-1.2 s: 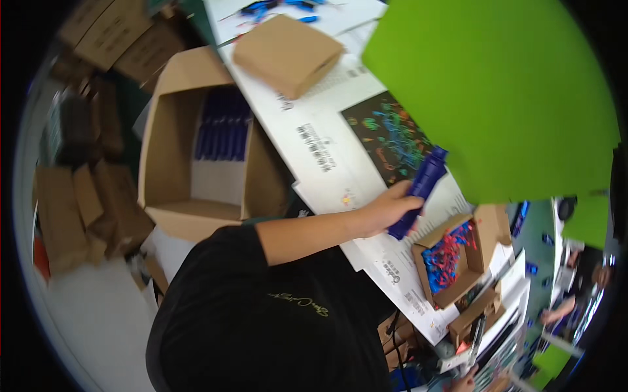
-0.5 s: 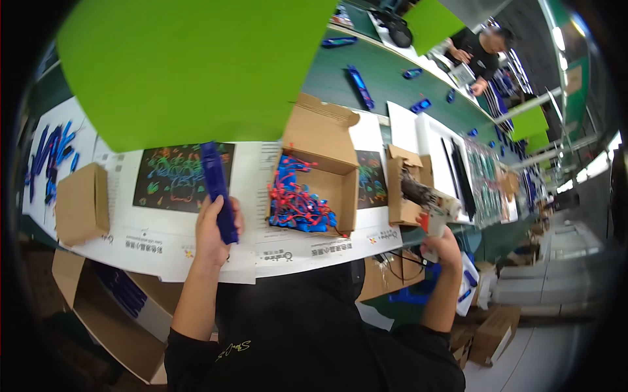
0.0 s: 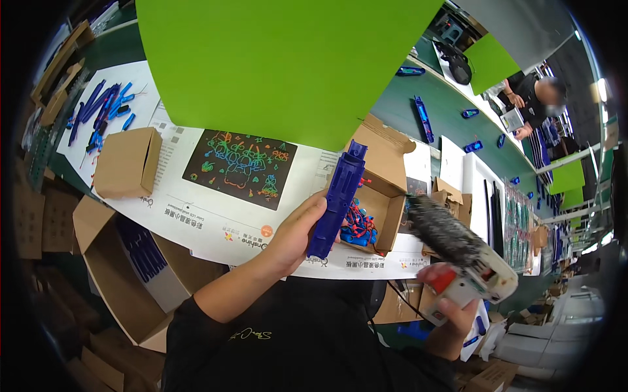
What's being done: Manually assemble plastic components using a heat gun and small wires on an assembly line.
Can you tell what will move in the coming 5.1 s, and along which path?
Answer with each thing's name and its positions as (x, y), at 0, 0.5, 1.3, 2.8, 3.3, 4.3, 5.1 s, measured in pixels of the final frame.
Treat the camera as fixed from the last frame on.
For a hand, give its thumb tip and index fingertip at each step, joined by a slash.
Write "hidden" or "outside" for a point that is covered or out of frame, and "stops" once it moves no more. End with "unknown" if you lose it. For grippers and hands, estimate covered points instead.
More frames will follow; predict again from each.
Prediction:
dark blue plastic housing: (337, 201) (346, 200) (344, 199) (245, 172) (254, 178) (310, 185) (333, 196)
white hot glue gun: (469, 257) (428, 249) (431, 248) (469, 248) (467, 248) (459, 249) (459, 249)
blue battery with red wire: hidden hidden hidden hidden hidden (360, 186) (332, 189)
left hand: (320, 197)/(339, 194) (330, 199)/(343, 191) (328, 198)/(344, 191) (231, 174)/(252, 162) (239, 180)/(261, 188) (287, 187)/(305, 178) (316, 190)/(338, 188)
right hand: (445, 302)/(446, 267) (410, 293)/(408, 276) (411, 291)/(410, 272) (472, 258)/(463, 253) (427, 217)/(427, 212) (355, 201)/(358, 174) (334, 181)/(342, 162)

